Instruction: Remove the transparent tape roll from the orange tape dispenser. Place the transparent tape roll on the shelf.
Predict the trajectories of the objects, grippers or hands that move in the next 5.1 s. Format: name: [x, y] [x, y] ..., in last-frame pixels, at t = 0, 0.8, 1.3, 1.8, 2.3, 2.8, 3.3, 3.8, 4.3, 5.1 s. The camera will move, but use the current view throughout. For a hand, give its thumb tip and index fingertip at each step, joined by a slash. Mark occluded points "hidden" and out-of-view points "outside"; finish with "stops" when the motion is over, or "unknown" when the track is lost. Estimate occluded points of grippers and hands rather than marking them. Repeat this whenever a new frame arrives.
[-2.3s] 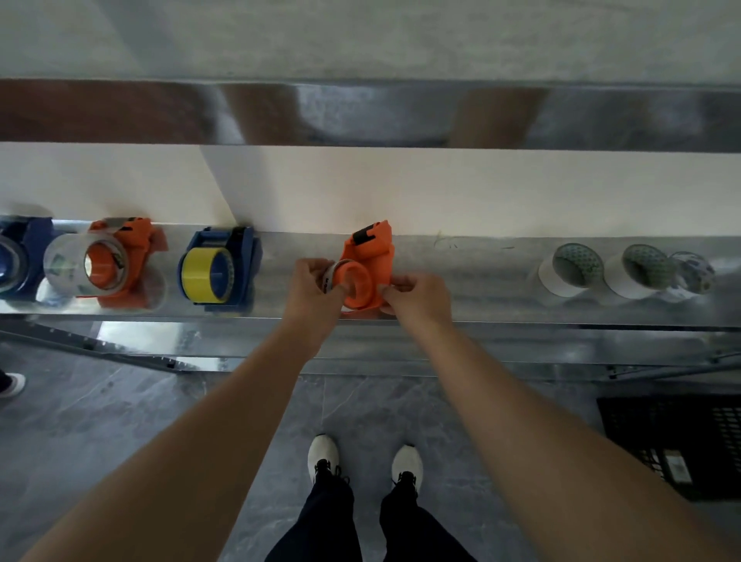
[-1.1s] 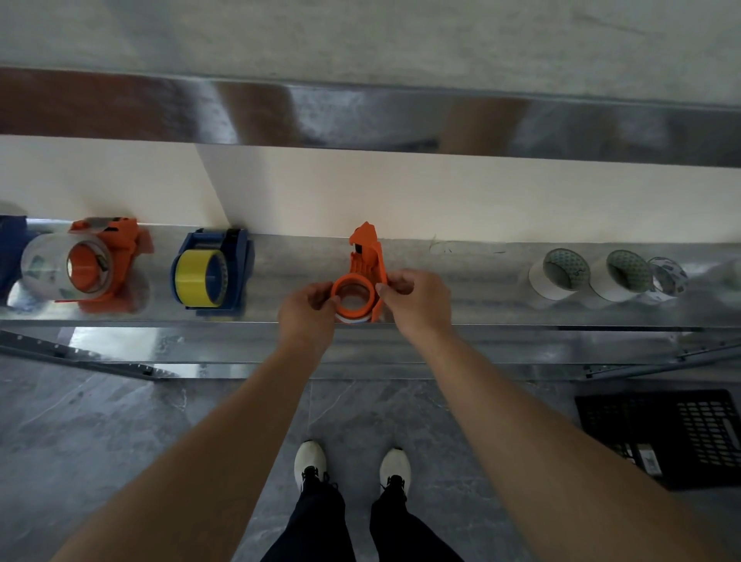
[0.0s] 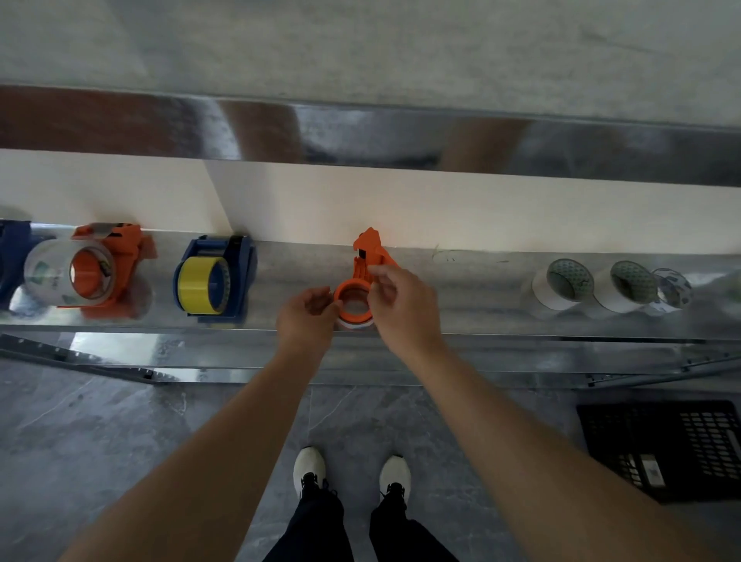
thin transparent tape roll: [354, 305] [352, 272] [400, 241] [548, 256] outside outside outside [732, 271] [697, 274] [673, 294]
left hand: [339, 304]/[329, 290] [327, 266]/[337, 268] [387, 271]/[403, 251] [571, 354]/[602, 299] outside outside outside outside outside outside
right hand: [376, 283]/[370, 271] [381, 272]/[379, 265] [464, 275]/[456, 246] outside outside outside outside outside outside outside

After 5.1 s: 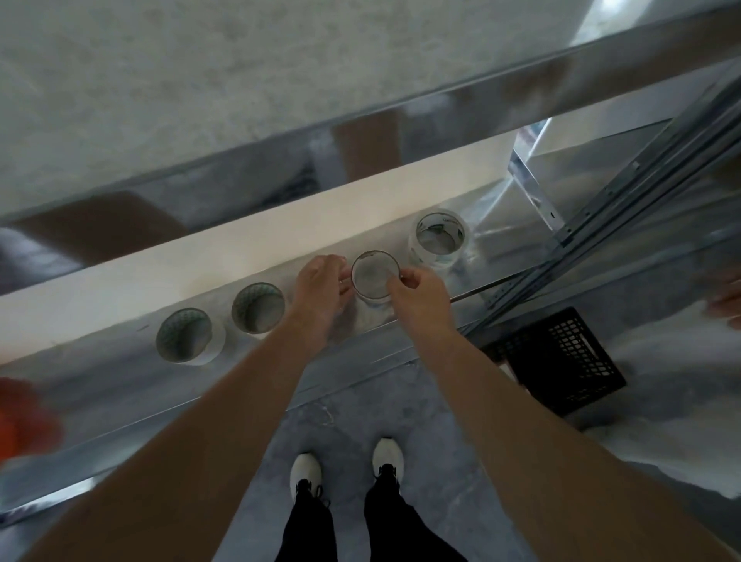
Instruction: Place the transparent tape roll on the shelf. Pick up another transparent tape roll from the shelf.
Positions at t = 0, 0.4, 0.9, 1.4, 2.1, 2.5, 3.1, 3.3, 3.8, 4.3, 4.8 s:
thin transparent tape roll: [375, 275] [373, 276] [361, 284] stops
thick transparent tape roll: [439, 235] [439, 235] [439, 235] [439, 237] [411, 226] [366, 254] [197, 371] [104, 403] outside outside hidden
left hand: [341, 265]/[350, 267] [347, 263]/[358, 266] [377, 217]/[387, 227] [414, 223]/[428, 233] [362, 225]/[375, 221] [290, 274]/[313, 261] outside outside unknown
right hand: [389, 273]/[385, 289] [384, 288]/[389, 297] [426, 233]/[429, 222] [444, 241]/[477, 220] [422, 232]/[438, 216] [392, 279]/[401, 257] [194, 446]/[189, 423] [53, 526]/[46, 495] outside unknown

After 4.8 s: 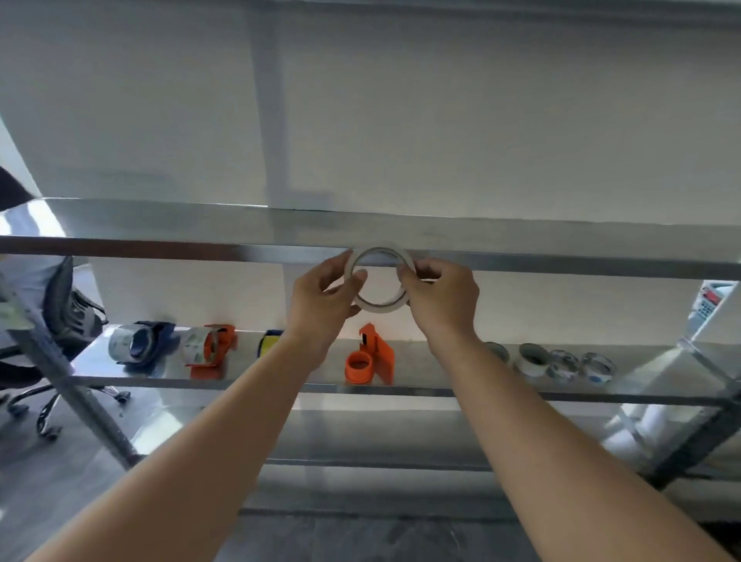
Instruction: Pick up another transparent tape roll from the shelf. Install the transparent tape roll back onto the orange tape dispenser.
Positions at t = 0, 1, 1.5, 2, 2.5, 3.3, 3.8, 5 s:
thick transparent tape roll: [380, 277] [356, 313] [381, 310] [367, 322] [352, 326] [357, 348] [357, 356] [357, 357]
left hand: [361, 272]/[354, 254] [344, 306]/[346, 285] [374, 309]/[377, 288] [361, 320]/[355, 302] [347, 322]/[346, 317] [350, 351]/[351, 347] [348, 357]/[347, 356] [347, 365]/[345, 360]
right hand: [402, 263]/[400, 271] [369, 299]/[371, 285] [380, 283]/[392, 286] [369, 300]/[376, 305] [366, 304]/[365, 305] [361, 342]/[363, 340] [357, 358]/[363, 351] [366, 358]/[371, 352]

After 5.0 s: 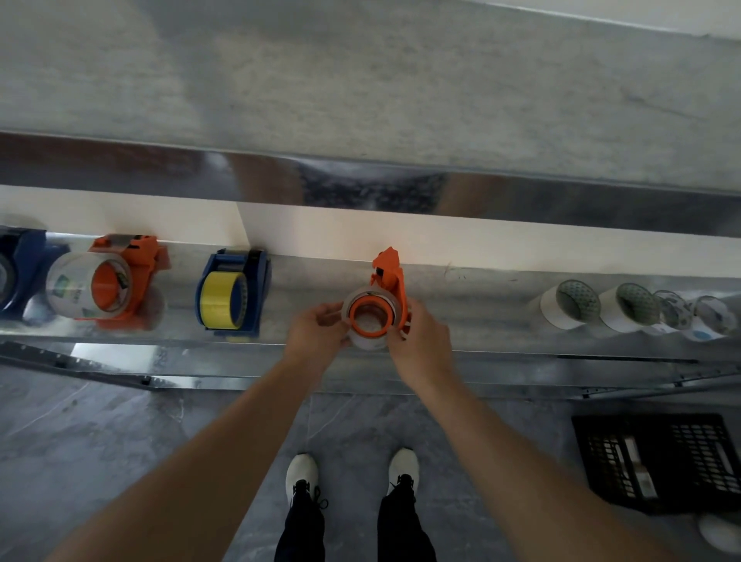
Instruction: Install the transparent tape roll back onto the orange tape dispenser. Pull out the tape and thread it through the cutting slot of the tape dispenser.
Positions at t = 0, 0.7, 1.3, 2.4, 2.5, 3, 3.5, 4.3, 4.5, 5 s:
orange tape dispenser: [382, 297] [377, 293] [375, 292] [372, 293] [373, 294] [381, 296] [379, 296] [369, 298] stops
left hand: [352, 323]/[348, 309] [347, 310]/[350, 314] [367, 318]/[364, 309] [373, 320]/[379, 312] [371, 329]/[377, 316] [371, 291]/[372, 318] [369, 324]/[379, 316] [366, 314]/[370, 315] [365, 302]/[370, 319] [365, 340]/[369, 322]
right hand: [384, 318]/[391, 304] [385, 308]/[397, 300] [393, 285]/[397, 288] [367, 258]/[373, 259] [368, 258]/[373, 256] [384, 270]/[383, 271] [382, 246]/[389, 248] [377, 232]/[384, 237] [369, 228]/[375, 233] [387, 236]/[383, 226]

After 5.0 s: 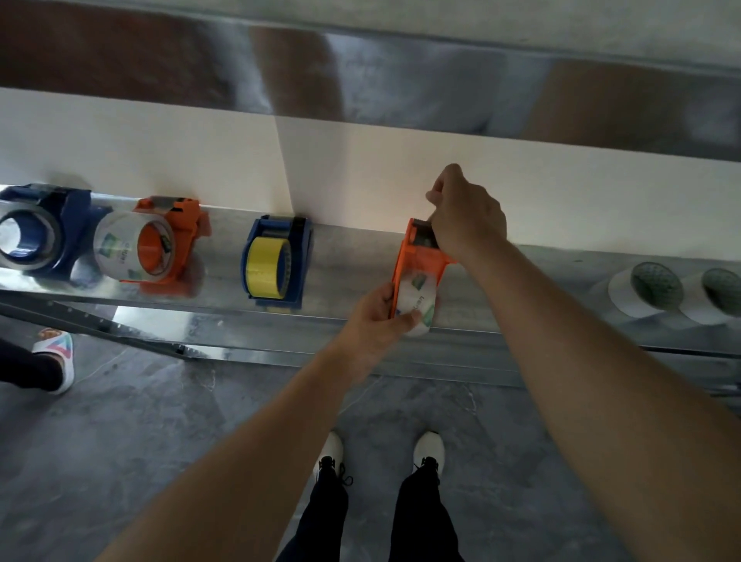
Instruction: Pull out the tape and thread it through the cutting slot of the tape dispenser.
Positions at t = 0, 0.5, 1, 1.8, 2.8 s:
thick transparent tape roll: [415, 304] [407, 308] [401, 311] [399, 295] [415, 281]
left hand: [418, 317]/[422, 298] [412, 309]/[414, 297] [402, 314]/[408, 303] [406, 292]/[407, 287] [416, 267]/[418, 270]
right hand: [448, 204]/[444, 192] [434, 197]/[439, 198] [433, 254]/[425, 247] [430, 252]/[418, 248] [449, 240]/[439, 261]

